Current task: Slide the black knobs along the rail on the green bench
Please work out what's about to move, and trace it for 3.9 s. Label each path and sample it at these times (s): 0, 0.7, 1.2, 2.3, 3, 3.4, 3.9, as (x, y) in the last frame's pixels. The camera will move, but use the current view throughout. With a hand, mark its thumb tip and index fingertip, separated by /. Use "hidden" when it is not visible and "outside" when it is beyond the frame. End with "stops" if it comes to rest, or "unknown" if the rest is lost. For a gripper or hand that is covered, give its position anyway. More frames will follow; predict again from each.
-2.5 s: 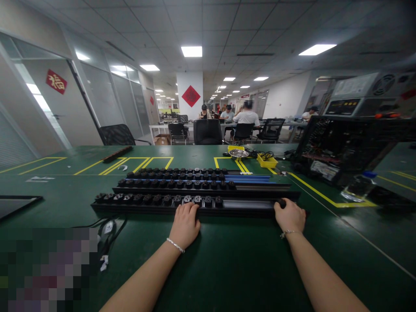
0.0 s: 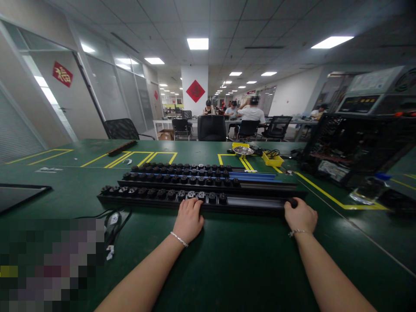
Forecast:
black knob: (293, 203) (295, 203) (297, 204) (300, 204) (304, 204) (307, 205) (309, 206)
right hand: (288, 201)/(292, 200) (290, 202)/(294, 200) (291, 202)/(295, 200) (294, 202)/(298, 200) (297, 203)/(304, 200) (299, 203)/(305, 202) (301, 202)/(308, 202)

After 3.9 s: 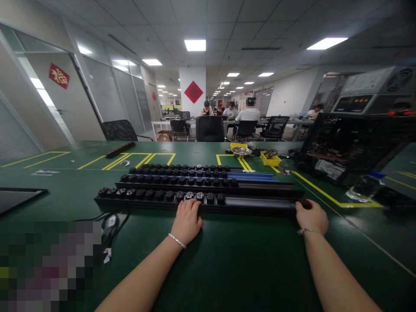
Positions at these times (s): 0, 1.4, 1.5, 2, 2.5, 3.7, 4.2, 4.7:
black knob: (306, 205) (313, 206) (313, 206) (314, 206) (315, 207) (313, 203) (354, 217) (348, 210)
right hand: (298, 201)/(305, 201) (304, 202)/(310, 203) (304, 202)/(310, 202) (305, 203)/(312, 203) (306, 203)/(313, 203) (305, 201)/(311, 201) (342, 215)/(351, 214) (337, 205)/(342, 204)

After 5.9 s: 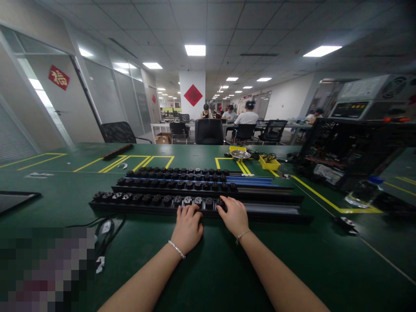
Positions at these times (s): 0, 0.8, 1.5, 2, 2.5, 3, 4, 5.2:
black knob: (221, 204) (222, 205) (226, 204) (230, 204) (231, 205) (231, 205) (227, 203) (232, 203)
right hand: (219, 206)/(220, 198) (221, 205)/(221, 198) (225, 206)/(225, 198) (228, 206)/(228, 198) (229, 206)/(229, 198) (228, 205)/(231, 201) (224, 203)/(227, 200) (229, 203)/(232, 200)

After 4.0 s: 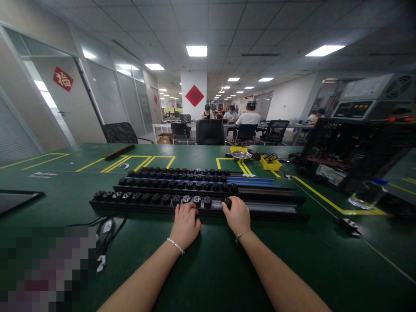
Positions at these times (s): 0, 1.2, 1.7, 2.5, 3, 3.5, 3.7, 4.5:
black knob: (228, 203) (233, 203) (236, 203) (236, 203) (237, 204) (237, 204) (237, 204) (240, 204)
right hand: (225, 203)/(228, 200) (230, 203)/(233, 200) (232, 203)/(235, 200) (234, 203)/(236, 201) (234, 203)/(236, 200) (234, 203)/(236, 201) (235, 202)/(236, 201) (237, 203)/(240, 200)

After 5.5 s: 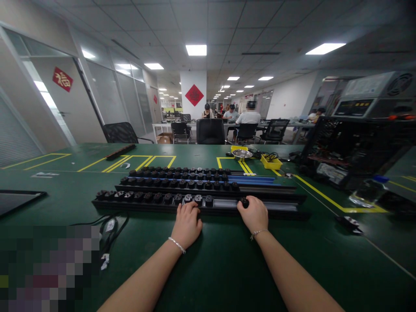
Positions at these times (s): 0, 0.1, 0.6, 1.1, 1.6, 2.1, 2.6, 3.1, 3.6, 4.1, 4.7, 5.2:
black knob: (245, 203) (246, 203) (247, 202) (249, 202) (250, 202) (251, 202) (251, 202) (251, 202) (254, 204) (256, 203) (259, 203) (262, 203)
right hand: (242, 202)/(245, 199) (243, 202)/(245, 199) (244, 202)/(247, 199) (246, 202)/(248, 200) (247, 202)/(249, 200) (248, 202)/(250, 200) (248, 202)/(251, 199) (248, 201)/(251, 199) (249, 203)/(252, 203) (252, 203)/(253, 202) (255, 203)/(256, 202) (258, 203)/(260, 204)

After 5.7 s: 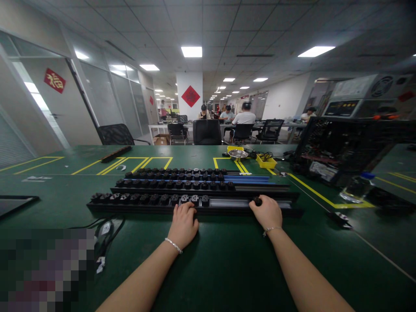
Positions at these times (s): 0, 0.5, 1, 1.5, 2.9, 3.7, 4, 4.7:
black knob: (258, 201) (261, 201) (262, 201) (263, 201) (267, 201) (270, 201) stops
right hand: (254, 201)/(256, 204) (257, 201)/(259, 204) (258, 201)/(261, 205) (259, 201)/(261, 205) (263, 202)/(267, 199) (265, 201)/(269, 200) stops

